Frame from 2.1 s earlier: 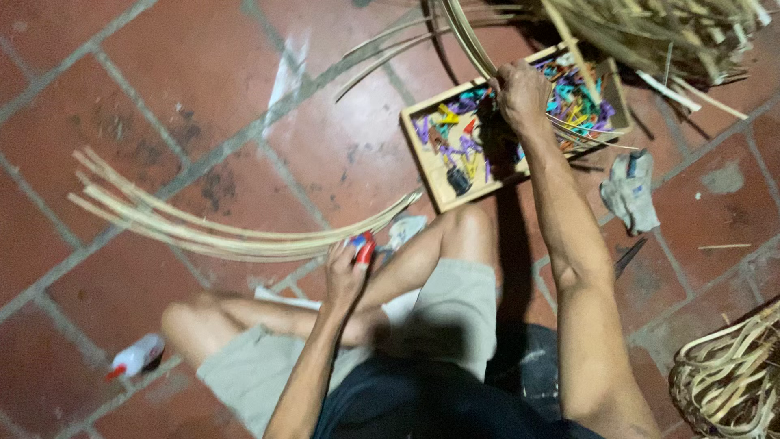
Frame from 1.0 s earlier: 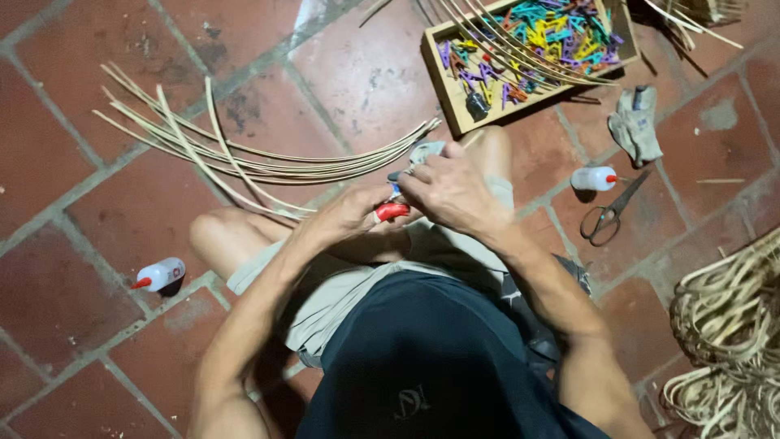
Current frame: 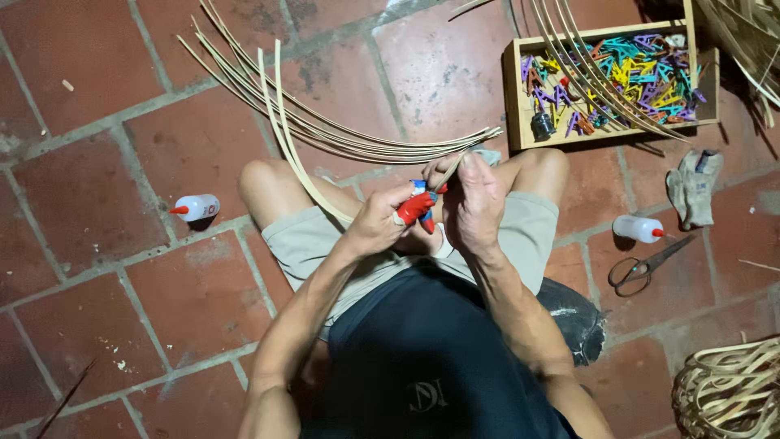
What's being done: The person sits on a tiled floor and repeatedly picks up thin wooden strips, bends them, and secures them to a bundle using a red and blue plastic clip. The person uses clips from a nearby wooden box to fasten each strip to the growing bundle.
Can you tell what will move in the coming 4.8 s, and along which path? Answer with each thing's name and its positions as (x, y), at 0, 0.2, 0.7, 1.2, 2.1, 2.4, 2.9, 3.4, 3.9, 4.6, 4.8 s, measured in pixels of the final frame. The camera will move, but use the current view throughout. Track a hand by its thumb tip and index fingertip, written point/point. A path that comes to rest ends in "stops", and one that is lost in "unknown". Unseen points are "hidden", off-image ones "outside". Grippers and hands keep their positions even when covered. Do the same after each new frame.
thin pale bamboo strip: (323, 204) (319, 200) (317, 201) (312, 184) hidden hidden hidden hidden hidden hidden hidden
thin pale bamboo strip: hidden hidden hidden hidden (562, 57) (404, 149) (338, 195) (330, 199) (338, 203) (321, 191) (316, 187)
left hand: (424, 204)/(433, 206) (427, 196)/(436, 196) (431, 211)/(427, 211) (430, 217)/(430, 214) (466, 154)/(469, 117) (451, 183)/(467, 166) (451, 212)/(460, 204) (459, 211)/(474, 201) (463, 213)/(472, 212) (457, 225)/(456, 222) (448, 239)/(453, 228)
right hand: (474, 160)/(445, 172) (480, 156)/(442, 168) (457, 157)/(444, 184) (443, 169)/(438, 191) (551, 110)/(550, 101) (512, 185)/(516, 152) (617, 188)/(610, 105) (545, 170)/(536, 112) (493, 201)/(465, 177) (481, 181)/(463, 207) (469, 197)/(456, 222)

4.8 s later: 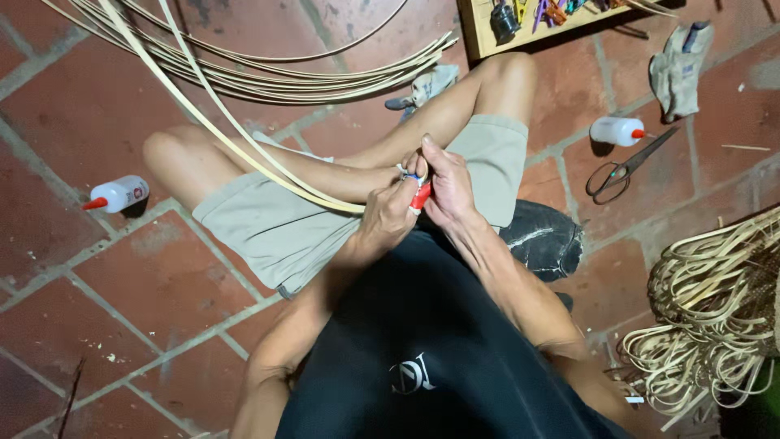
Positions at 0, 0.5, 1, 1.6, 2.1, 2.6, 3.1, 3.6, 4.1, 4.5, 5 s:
thin pale bamboo strip: (250, 161) (268, 154) hidden hidden hidden hidden hidden hidden hidden hidden hidden
thin pale bamboo strip: hidden hidden outside (314, 161) (281, 177) (268, 168) (250, 141) (276, 137) hidden hidden hidden
thin pale bamboo strip: hidden hidden hidden hidden hidden hidden hidden hidden hidden outside (442, 98)
left hand: (414, 192)/(417, 180) (417, 155)/(429, 142) (415, 94)/(410, 59) (420, 171)/(429, 157) (413, 182)/(430, 179) (421, 192)/(429, 195) (423, 202)/(413, 206) (427, 161)/(431, 154) (399, 74)/(398, 48) (417, 95)/(403, 57) (453, 109)/(456, 103)
right hand: (430, 141)/(420, 173) (490, 108)/(455, 109) (545, 7)/(545, 3) (456, 118)/(491, 116) (543, 111)/(474, 82) (504, 142)/(441, 171) (455, 147)/(439, 187) (498, 113)/(455, 122) outside outside (526, 105)/(534, 88)

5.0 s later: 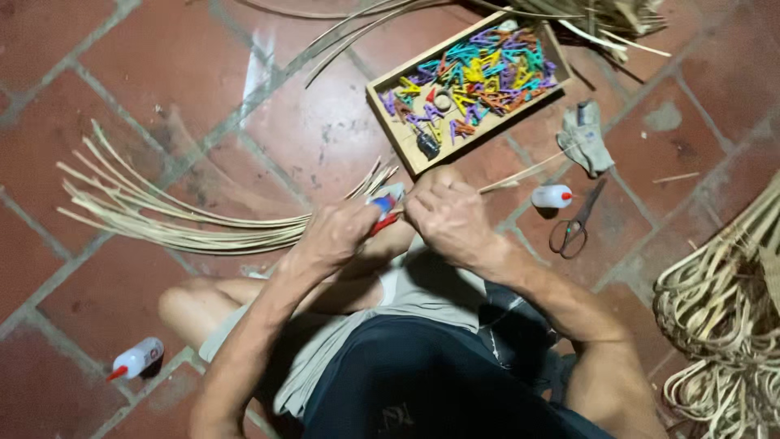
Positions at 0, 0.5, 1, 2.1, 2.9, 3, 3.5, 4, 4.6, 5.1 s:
thin pale bamboo strip: (353, 219) (306, 299) (272, 311) (250, 295) hidden hidden hidden hidden hidden hidden
thin pale bamboo strip: hidden hidden hidden hidden hidden hidden outside (347, 152) (389, 229) (361, 272)
left hand: (370, 223)/(373, 217) (369, 282)/(382, 276) (395, 276)/(408, 267) (405, 273)/(398, 275) (349, 199)/(350, 187) (348, 201)/(348, 184) (355, 195)/(347, 174) (333, 167)/(325, 134) (362, 244)/(372, 251) (395, 256)/(399, 267)
right hand: (416, 212)/(417, 198) (445, 211)/(451, 128) (458, 223)/(427, 174) (422, 213)/(415, 251) (515, 19)/outside (517, 14)/outside (498, 11)/(503, 6) (372, 159)/(367, 153) (475, 155)/(476, 119) (509, 197)/(461, 148)

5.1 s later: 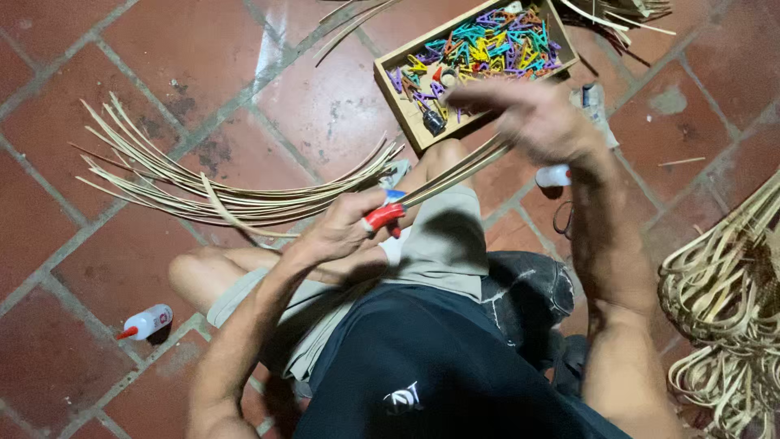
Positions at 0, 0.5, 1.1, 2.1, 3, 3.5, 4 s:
thin pale bamboo strip: (353, 223) (313, 243) (269, 246) (255, 256) (271, 269) (255, 246) (205, 224)
left hand: (389, 216)/(393, 227) (410, 213)/(419, 221) (397, 229)/(413, 230) (388, 214)/(401, 228) (426, 282)/(432, 294) (411, 224)/(417, 209) (428, 194)/(422, 188)
right hand: (494, 136)/(450, 95) (460, 163)/(465, 129) (453, 186)/(425, 158) (429, 181)/(393, 187) (435, 224)/(439, 259) (493, 153)/(453, 162) (399, 51)/(402, 47)

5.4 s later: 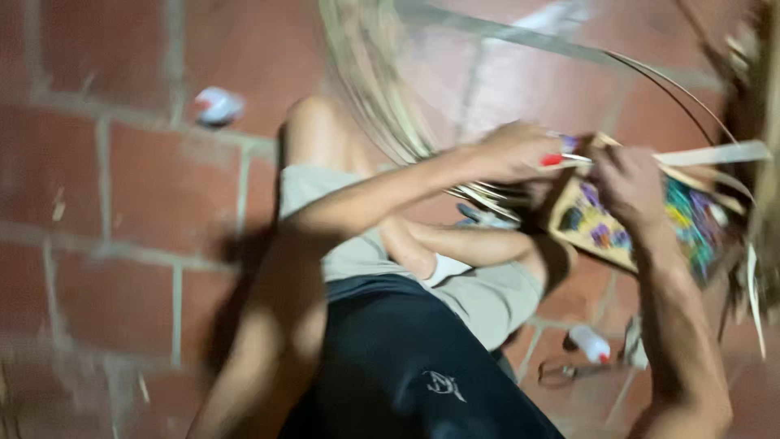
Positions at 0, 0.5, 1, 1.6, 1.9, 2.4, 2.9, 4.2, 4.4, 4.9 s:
thin pale bamboo strip: (583, 160) (598, 167) (566, 188) (577, 212) (587, 239) (580, 258) (494, 267) (363, 174) (387, 169) (451, 117)
left hand: (558, 172)/(553, 158) (581, 167)/(572, 171) (630, 173)/(625, 181) (587, 223)/(578, 227) (583, 244)/(577, 250) (533, 247)/(547, 261) (533, 287)/(531, 299) (492, 293)/(490, 301) (520, 294)/(515, 296) (563, 237)/(571, 229)
right hand: (588, 179)/(593, 155) (607, 184)/(645, 178) (541, 223)/(522, 208) outside (696, 277)/(686, 251) (630, 273)/(629, 243) (666, 299)/(665, 265) (542, 269)/(524, 290) (571, 274)/(543, 288) outside

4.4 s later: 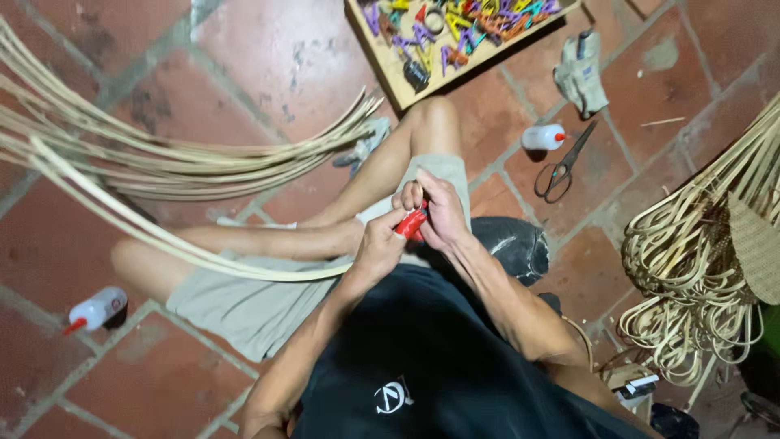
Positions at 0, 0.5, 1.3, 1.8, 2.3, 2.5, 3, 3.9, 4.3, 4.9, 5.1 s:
thin pale bamboo strip: (201, 259) (202, 169) hidden hidden hidden hidden hidden hidden hidden hidden hidden
thin pale bamboo strip: hidden hidden (461, 24) (340, 211) (273, 248) (261, 252) (254, 265) (230, 234) (258, 248) (217, 232) (157, 194)
left hand: (413, 217)/(414, 221) (403, 140)/(404, 126) (388, 105)/(368, 58) (405, 207)/(408, 205) (389, 227)/(396, 233) (379, 219)/(389, 221) (384, 238)/(395, 250) (396, 258)/(397, 250) (403, 237)/(413, 206) (391, 194)/(393, 177) (315, 156)/(316, 136)
right hand: (423, 167)/(419, 198) outside (463, 39)/(456, 11) (435, 187)/(450, 171) (474, 182)/(434, 129) (469, 177)/(427, 146) (430, 185)/(390, 218) (411, 195)/(410, 232) (434, 182)/(417, 212) outside outside

